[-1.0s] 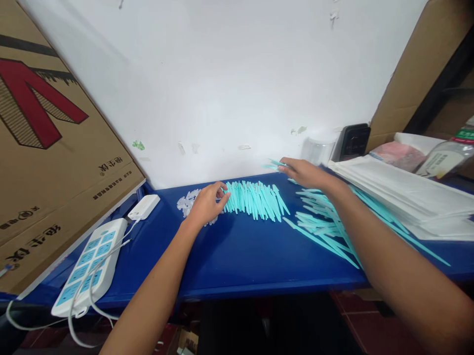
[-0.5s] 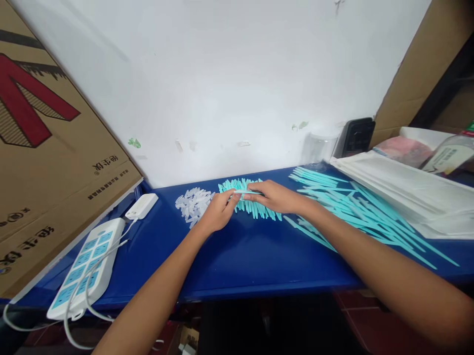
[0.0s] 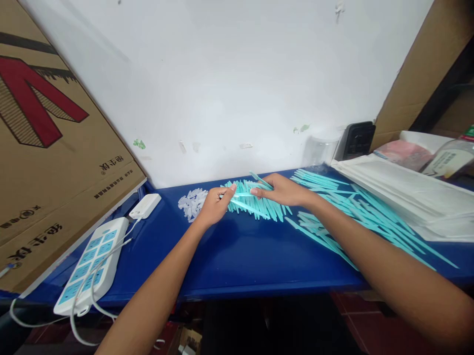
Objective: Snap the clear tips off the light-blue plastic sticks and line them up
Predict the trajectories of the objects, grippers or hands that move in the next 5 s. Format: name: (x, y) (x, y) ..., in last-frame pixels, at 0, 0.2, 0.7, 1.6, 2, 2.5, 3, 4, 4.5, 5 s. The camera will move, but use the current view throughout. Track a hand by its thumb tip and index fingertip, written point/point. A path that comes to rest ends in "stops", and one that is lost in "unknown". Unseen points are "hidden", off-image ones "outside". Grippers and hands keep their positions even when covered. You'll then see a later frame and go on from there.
light-blue plastic sticks: (248, 195) (247, 197) (248, 205) (261, 189) (269, 184) (270, 183) (258, 187) (242, 193) (272, 180) (269, 187)
left hand: (236, 186)/(225, 205) (236, 186)/(228, 206) (242, 193)/(234, 212) (205, 171)/(198, 190) (217, 179)/(207, 196) (221, 187)/(211, 202) (223, 186)/(217, 195) (234, 182)/(226, 199) (191, 166)/(191, 186) (203, 170)/(200, 189)
right hand: (250, 194)/(263, 200) (247, 196)/(259, 206) (243, 217)/(257, 223) (255, 201)/(273, 207) (263, 189)/(275, 197) (268, 189)/(277, 193) (259, 186)/(265, 195) (242, 192)/(250, 204) (277, 182)/(279, 190) (277, 188)/(278, 193)

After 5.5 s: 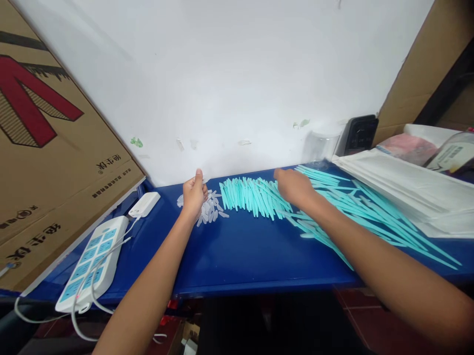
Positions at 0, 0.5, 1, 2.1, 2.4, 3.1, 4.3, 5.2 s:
light-blue plastic sticks: hidden hidden hidden (280, 202) (286, 161) (310, 232) (248, 194) (248, 202)
left hand: (201, 168)/(199, 187) (203, 168)/(199, 187) (214, 175)/(205, 192) (215, 185)/(207, 195) (219, 186)/(211, 195) (221, 188)/(215, 195) (247, 193)/(244, 205) (237, 190)/(230, 204)
right hand: (285, 184)/(278, 179) (277, 189)/(285, 192) (273, 189)/(284, 194) (281, 212)/(294, 207) (284, 167)/(287, 174) (320, 246)/(326, 245) (250, 188)/(252, 195) (248, 209)/(258, 214)

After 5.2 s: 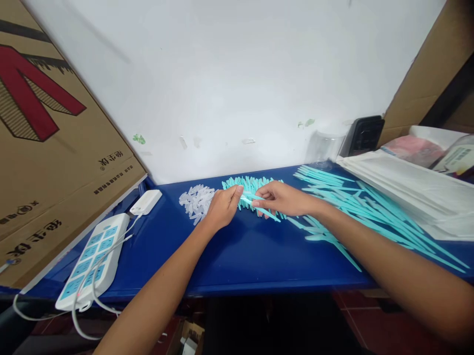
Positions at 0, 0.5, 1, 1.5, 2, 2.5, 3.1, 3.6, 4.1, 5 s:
light-blue plastic sticks: (253, 201) (267, 190) (278, 188) (284, 194) hidden hidden hidden hidden hidden hidden
light-blue plastic stick: hidden hidden hidden hidden (325, 238) (325, 238) (274, 198) (253, 198) (287, 181) hidden
left hand: (242, 189)/(235, 203) (213, 172)/(211, 189) (223, 180)/(220, 194) (213, 187)/(208, 196) (210, 187)/(203, 192) (215, 186)/(210, 192) (252, 194)/(248, 203) (251, 193)/(240, 208) (221, 178)/(214, 193) (218, 188)/(214, 197)
right hand: (253, 208)/(263, 213) (263, 196)/(273, 201) (272, 189)/(275, 186) (279, 183)/(282, 185) (314, 222)/(320, 213) (326, 240)/(334, 240) (279, 202)/(288, 203) (252, 202)/(263, 208) (278, 176)/(283, 186) (254, 180)/(268, 190)

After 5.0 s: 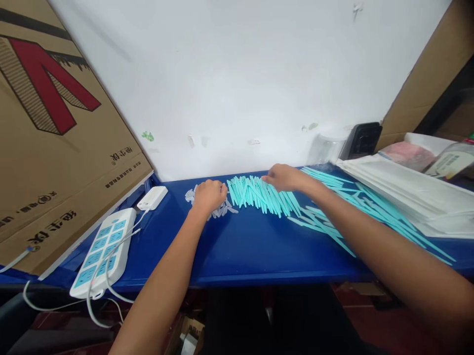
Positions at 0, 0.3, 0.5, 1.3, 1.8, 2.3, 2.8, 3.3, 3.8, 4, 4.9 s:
light-blue plastic sticks: hidden (309, 225) (312, 227) (290, 203) (255, 193) (251, 199) (250, 198) (264, 180) (254, 188) hidden hidden
light-blue plastic sticks: hidden hidden hidden hidden hidden hidden hidden hidden hidden (312, 228) (355, 231)
left hand: (225, 186)/(220, 194) (219, 190)/(215, 192) (222, 186)/(217, 190) (255, 188)/(248, 201) (247, 182)/(239, 196) (242, 178)/(232, 196) (243, 176)/(229, 191) (204, 164)/(203, 184) (221, 183)/(215, 195) (213, 191)/(208, 195) (224, 183)/(219, 189)
right hand: (260, 179)/(273, 189) (311, 221)/(321, 215) (316, 232)/(324, 228) (293, 212)/(304, 213) (254, 199)/(263, 200) (247, 201)/(255, 211) (244, 203)/(257, 209) (257, 180)/(263, 189) (249, 183)/(259, 190) (274, 192)/(286, 195) (362, 233)/(369, 239)

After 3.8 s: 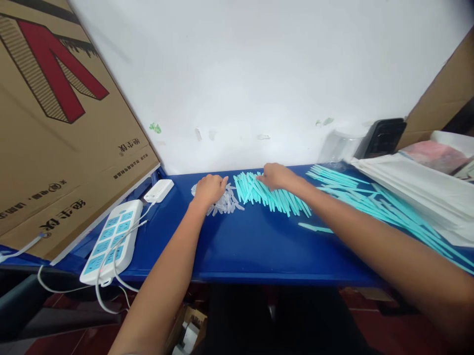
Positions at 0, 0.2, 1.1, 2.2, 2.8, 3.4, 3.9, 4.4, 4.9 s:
light-blue plastic sticks: hidden (324, 229) (371, 234) (273, 195) (273, 191) (264, 181) hidden hidden hidden
light-blue plastic sticks: hidden hidden hidden hidden hidden hidden hidden (338, 217) (337, 206)
left hand: (228, 178)/(221, 189) (219, 186)/(214, 189) (231, 178)/(225, 184) (267, 186)/(254, 201) (240, 166)/(226, 183) (221, 182)/(214, 186) (248, 196)/(238, 199) (258, 205)/(248, 204) (256, 201)/(244, 197)
right hand: (256, 179)/(267, 187) (284, 190)/(296, 193) (378, 237)/(386, 243) (275, 199)/(281, 200) (277, 195)/(285, 201) (259, 180)/(269, 188) (338, 205)/(341, 207) (341, 223)/(351, 225) (338, 211)/(350, 216)

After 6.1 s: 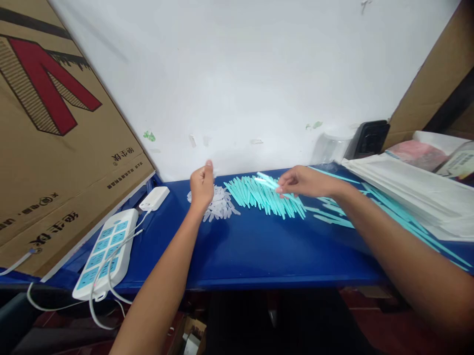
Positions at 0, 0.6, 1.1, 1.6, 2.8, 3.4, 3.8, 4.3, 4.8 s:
light-blue plastic sticks: (271, 183) (250, 185) hidden hidden hidden hidden hidden hidden hidden
light-blue plastic sticks: hidden hidden hidden (344, 211) (283, 205) (288, 222) (284, 228) stops
left hand: (212, 162)/(209, 182) (218, 188)/(213, 195) (229, 189)/(227, 186) (224, 191)/(223, 192) (275, 201)/(264, 213) (273, 195)/(255, 208) (275, 198)/(255, 209) (274, 197)/(256, 211) (274, 197)/(258, 211)
right hand: (274, 193)/(283, 197) (248, 188)/(256, 191) (293, 193)/(301, 195) (349, 214)/(352, 219) (291, 206)/(297, 211) (279, 219)/(290, 227) (278, 226)/(282, 234) (283, 209)/(280, 224) (281, 209)/(279, 225)

